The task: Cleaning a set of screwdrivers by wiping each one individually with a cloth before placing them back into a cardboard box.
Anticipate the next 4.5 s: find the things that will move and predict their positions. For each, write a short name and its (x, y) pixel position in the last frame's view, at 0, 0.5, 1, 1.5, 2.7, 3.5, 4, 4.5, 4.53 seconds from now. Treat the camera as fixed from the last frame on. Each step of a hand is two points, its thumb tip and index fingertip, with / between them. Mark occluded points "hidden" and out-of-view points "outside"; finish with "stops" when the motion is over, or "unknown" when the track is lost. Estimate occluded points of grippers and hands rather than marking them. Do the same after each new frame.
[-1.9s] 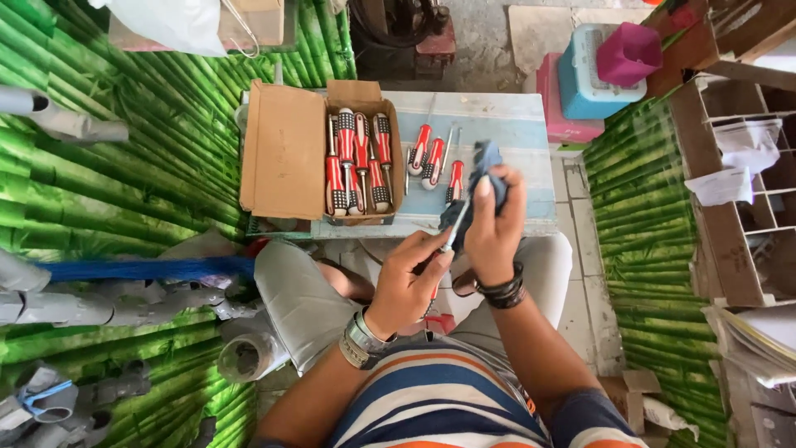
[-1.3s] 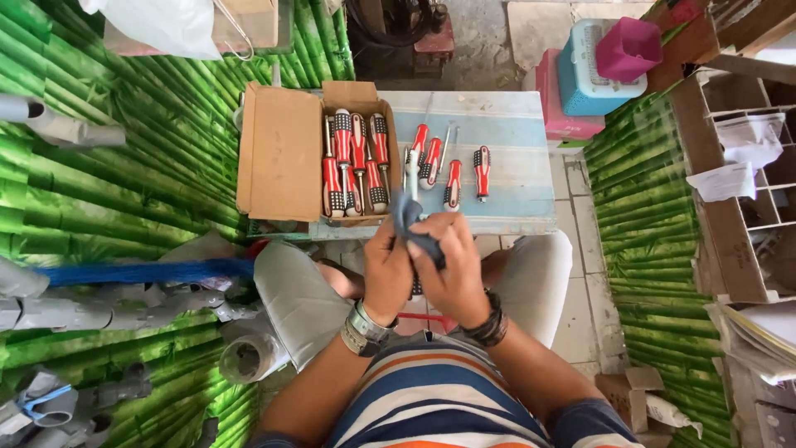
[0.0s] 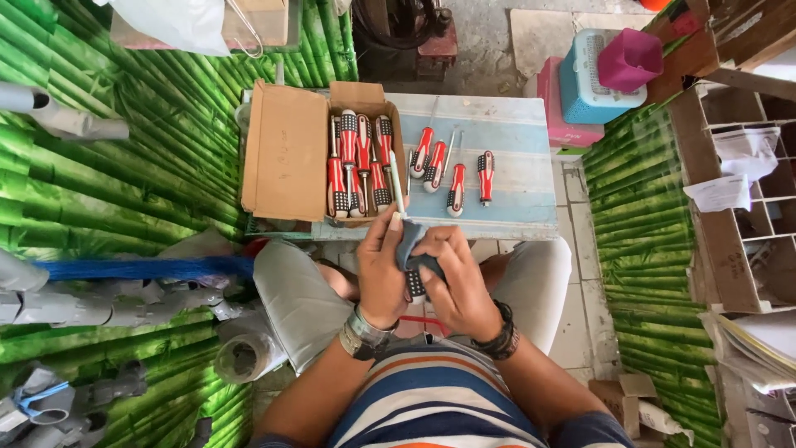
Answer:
red flag-pattern screwdriver: (404, 224) (400, 223) (418, 236) (395, 223) (395, 226) (402, 231) (404, 230) (395, 223) (395, 223)
dark blue-grey cloth: (417, 250) (426, 274) (427, 243) (418, 264) (409, 236) (421, 256) (417, 235) (416, 275) (416, 276)
left hand: (397, 217)/(405, 195) (387, 216)/(399, 194) (402, 225)/(413, 207) (385, 218)/(388, 196) (381, 218)/(390, 197) (391, 228)/(395, 205) (385, 223)/(394, 201) (378, 216)/(400, 202) (377, 216)/(400, 202)
right hand: (429, 264)/(414, 252) (434, 289)/(423, 273) (433, 246)/(424, 232) (419, 266)/(412, 253) (414, 248)/(409, 234) (427, 263)/(420, 251) (418, 239)/(412, 228) (424, 287)/(416, 276) (423, 288)/(415, 277)

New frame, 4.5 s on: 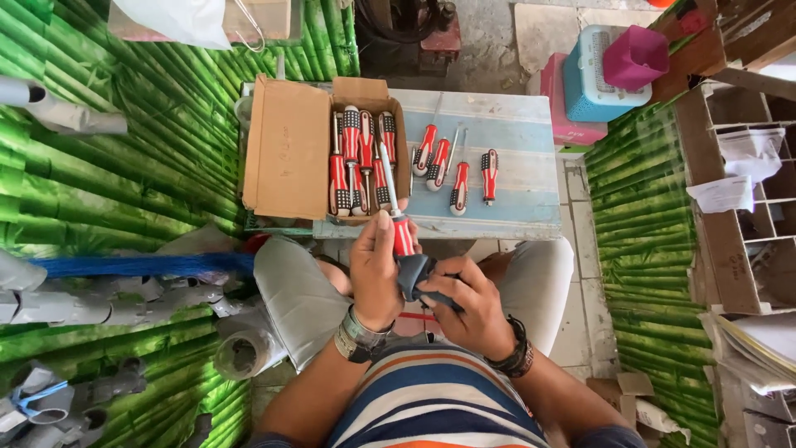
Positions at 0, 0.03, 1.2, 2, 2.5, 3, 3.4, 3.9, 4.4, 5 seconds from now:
red flag-pattern screwdriver: (399, 224) (399, 224) (396, 218) (408, 228) (402, 220) (416, 226) (397, 220) (402, 226) (381, 233) (394, 234)
dark blue-grey cloth: (420, 277) (421, 279) (424, 264) (419, 225) (428, 275) (413, 252) (431, 257) (420, 267) (429, 294) (438, 260)
left hand: (383, 217)/(405, 203) (382, 217)/(405, 203) (383, 210)/(408, 199) (393, 212)/(416, 213) (389, 203)/(412, 196) (400, 212)/(425, 213) (376, 213)/(400, 202) (384, 213)/(406, 210) (363, 223)/(385, 216) (372, 219)/(398, 219)
right hand: (429, 290)/(421, 279) (428, 291)/(420, 279) (426, 274)/(422, 259) (421, 222)/(416, 211) (430, 292)/(428, 279) (417, 251)/(412, 245) (437, 243)/(428, 241) (419, 281)/(417, 269) (443, 247)/(428, 238) (434, 243)/(429, 238)

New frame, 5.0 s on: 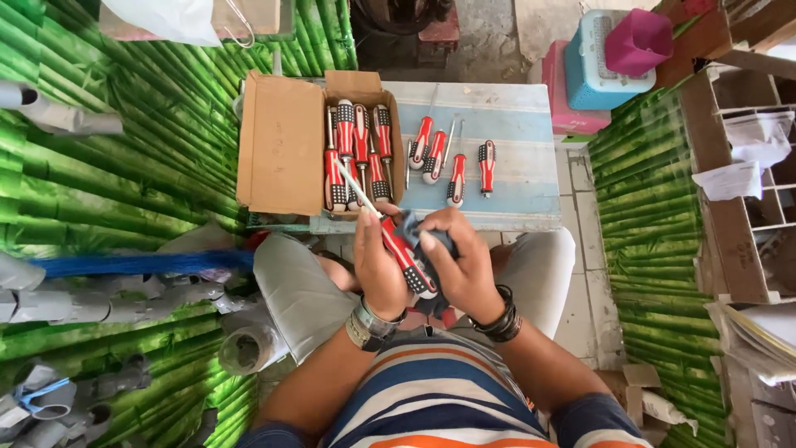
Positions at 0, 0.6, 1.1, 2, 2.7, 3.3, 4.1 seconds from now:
red flag-pattern screwdriver: (387, 228) (398, 226) (401, 233) (388, 230) (398, 230) (408, 225) (382, 215)
left hand: (364, 213)/(390, 212) (381, 210)/(408, 204) (381, 215)/(407, 201) (375, 212)/(398, 197) (381, 218)/(410, 206) (390, 217)/(426, 210) (355, 204)/(395, 200)
right hand: (426, 236)/(422, 230) (427, 265)/(421, 253) (427, 243)/(428, 237) (434, 255)/(430, 251) (441, 244)/(425, 244) (414, 247)/(415, 241) (427, 263)/(426, 256)

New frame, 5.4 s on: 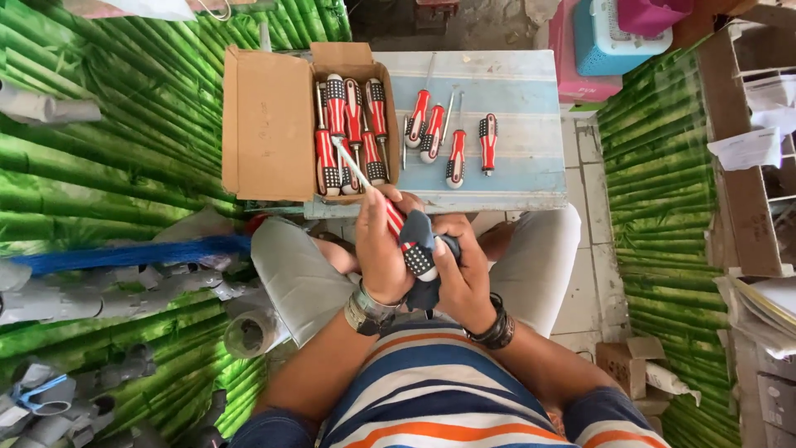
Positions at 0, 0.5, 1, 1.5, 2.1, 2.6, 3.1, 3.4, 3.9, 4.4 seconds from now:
red flag-pattern screwdriver: (387, 210) (392, 206) (415, 217) (410, 219) (402, 208) (414, 215) (412, 217) (401, 206) (392, 205) (396, 210)
dark blue-grey cloth: (427, 249) (433, 271) (435, 250) (423, 227) (425, 270) (432, 244) (426, 209) (420, 244) (435, 277) (429, 244)
left hand: (365, 192)/(395, 201) (368, 189)/(405, 193) (395, 200)/(424, 190) (393, 195)/(421, 186) (384, 191)/(414, 184) (390, 198)/(421, 183) (401, 202)/(432, 196) (389, 194)/(407, 178) (375, 194)/(397, 172) (368, 195)/(403, 176)
right hand: (448, 239)/(435, 239) (436, 278)/(441, 264) (438, 247)/(432, 234) (421, 229)/(421, 217) (435, 280)/(434, 272) (430, 242)/(431, 233) (425, 206)/(426, 197) (423, 248)/(427, 239) (441, 273)/(438, 268) (430, 238)/(425, 231)

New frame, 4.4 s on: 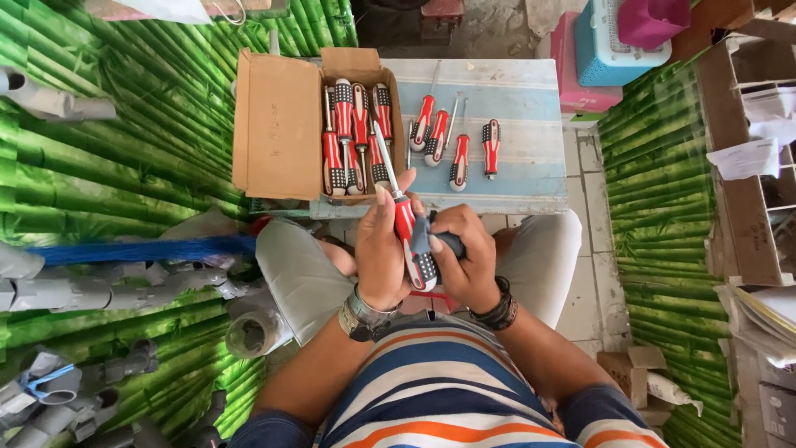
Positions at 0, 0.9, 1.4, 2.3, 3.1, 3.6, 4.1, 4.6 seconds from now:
red flag-pattern screwdriver: (402, 208) (394, 199) (393, 203) (407, 211) (430, 216) (417, 210) (407, 200) (424, 194)
dark blue-grey cloth: (434, 239) (429, 254) (419, 270) (439, 280) (452, 260) (447, 281) (447, 253) (442, 226)
left hand: (375, 192)/(409, 175) (371, 184)/(404, 181) (375, 187)/(400, 188) (381, 196)/(422, 200) (411, 201)/(451, 205) (393, 207)/(429, 202) (408, 189)/(419, 189) (404, 190)/(422, 161)
right hand: (434, 233)/(429, 227) (435, 257)/(434, 251) (416, 278)/(415, 269) (450, 232)/(431, 236) (471, 231)/(457, 230) (462, 232)/(440, 233) (447, 238)/(447, 223) (436, 221)/(438, 213)

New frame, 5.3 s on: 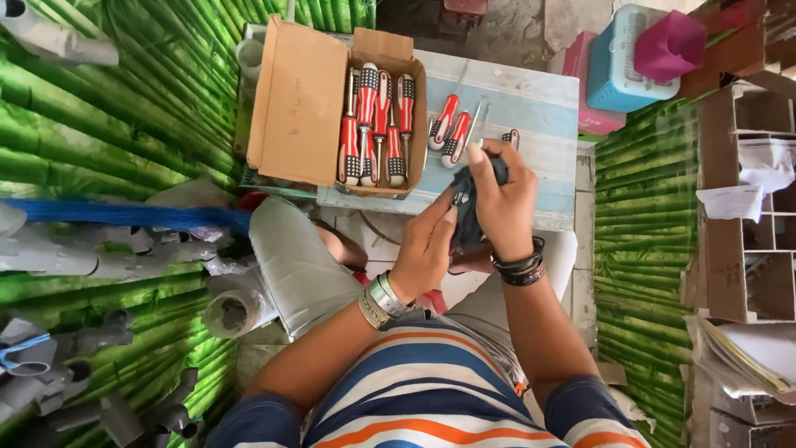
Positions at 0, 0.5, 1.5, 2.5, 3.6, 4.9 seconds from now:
red flag-pattern screwdriver: (458, 202) (457, 212) (445, 187) (390, 114) (380, 119) (385, 127)
dark blue-grey cloth: (473, 199) (461, 206) (482, 187) (415, 127) (406, 141) (407, 140)
left hand: (448, 215)/(460, 187) (451, 213)/(464, 227) (442, 219)/(442, 179) (400, 130)/(386, 119) (389, 146)/(380, 142) (391, 156)/(379, 135)
right hand: (474, 146)/(472, 151) (470, 191)/(465, 186) (467, 129)/(469, 141) (383, 80)/(407, 99) (391, 92)/(398, 104) (388, 93)/(401, 104)

